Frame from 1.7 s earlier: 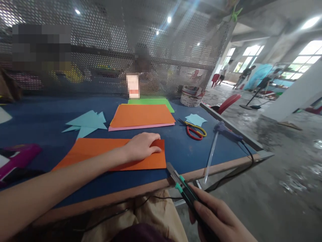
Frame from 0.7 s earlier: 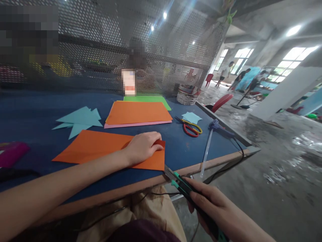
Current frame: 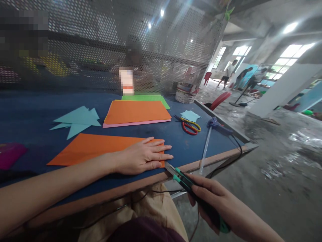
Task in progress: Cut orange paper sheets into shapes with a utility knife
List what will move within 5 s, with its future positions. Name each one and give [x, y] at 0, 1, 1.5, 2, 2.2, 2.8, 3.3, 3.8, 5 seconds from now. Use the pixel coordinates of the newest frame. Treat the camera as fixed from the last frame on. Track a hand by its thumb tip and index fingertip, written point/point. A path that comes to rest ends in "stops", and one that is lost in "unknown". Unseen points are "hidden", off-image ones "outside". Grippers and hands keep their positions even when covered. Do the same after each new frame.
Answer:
folded orange paper sheet: [112, 150] [111, 150] [110, 150] [109, 150] [109, 150] [109, 157] [102, 169] [98, 167] [98, 168]
green and black utility knife: [194, 191] [189, 197] [185, 199] [179, 200] [176, 199] [173, 195] [175, 193] [171, 196] [161, 197]
right hand: [189, 185]/[179, 178] [184, 192]/[174, 184] [181, 193]/[173, 183] [174, 195]/[168, 183] [172, 194]/[165, 184] [169, 192]/[163, 185] [171, 192]/[165, 189] [169, 194]/[163, 185] [160, 196]/[153, 182]

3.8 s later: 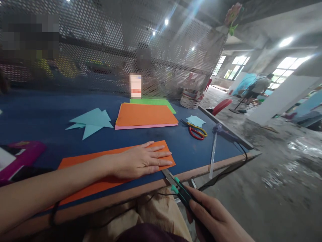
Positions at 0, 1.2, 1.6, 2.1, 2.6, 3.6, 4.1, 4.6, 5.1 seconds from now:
green and black utility knife: [186, 198] [177, 199] [175, 199] [170, 203] [164, 207] [153, 209] [151, 209] [145, 212] [138, 214]
right hand: [186, 196]/[176, 188] [177, 197]/[168, 184] [173, 197]/[164, 185] [168, 204]/[163, 189] [163, 209]/[160, 193] [152, 210]/[147, 191] [150, 210]/[147, 193] [144, 216]/[143, 197] [134, 216]/[137, 192]

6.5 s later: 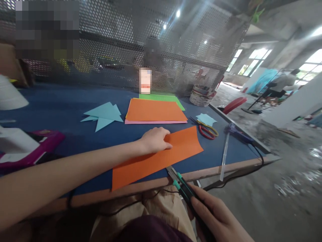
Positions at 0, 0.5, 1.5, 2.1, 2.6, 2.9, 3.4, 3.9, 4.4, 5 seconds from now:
left hand: [172, 145]/[168, 141] [163, 164]/[178, 158] stops
right hand: [190, 194]/[179, 183] [189, 193]/[178, 188] [184, 196]/[174, 185] [191, 195]/[182, 187] stops

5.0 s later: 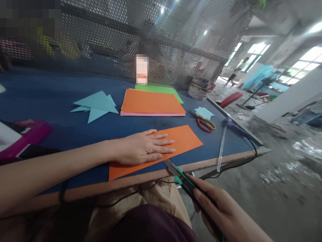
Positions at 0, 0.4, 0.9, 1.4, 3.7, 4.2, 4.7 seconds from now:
green and black utility knife: [191, 190] [188, 190] [183, 190] [179, 192] hidden hidden [158, 200]
right hand: [190, 186]/[178, 175] [188, 186]/[175, 176] [185, 190]/[175, 176] [181, 193]/[175, 178] unknown

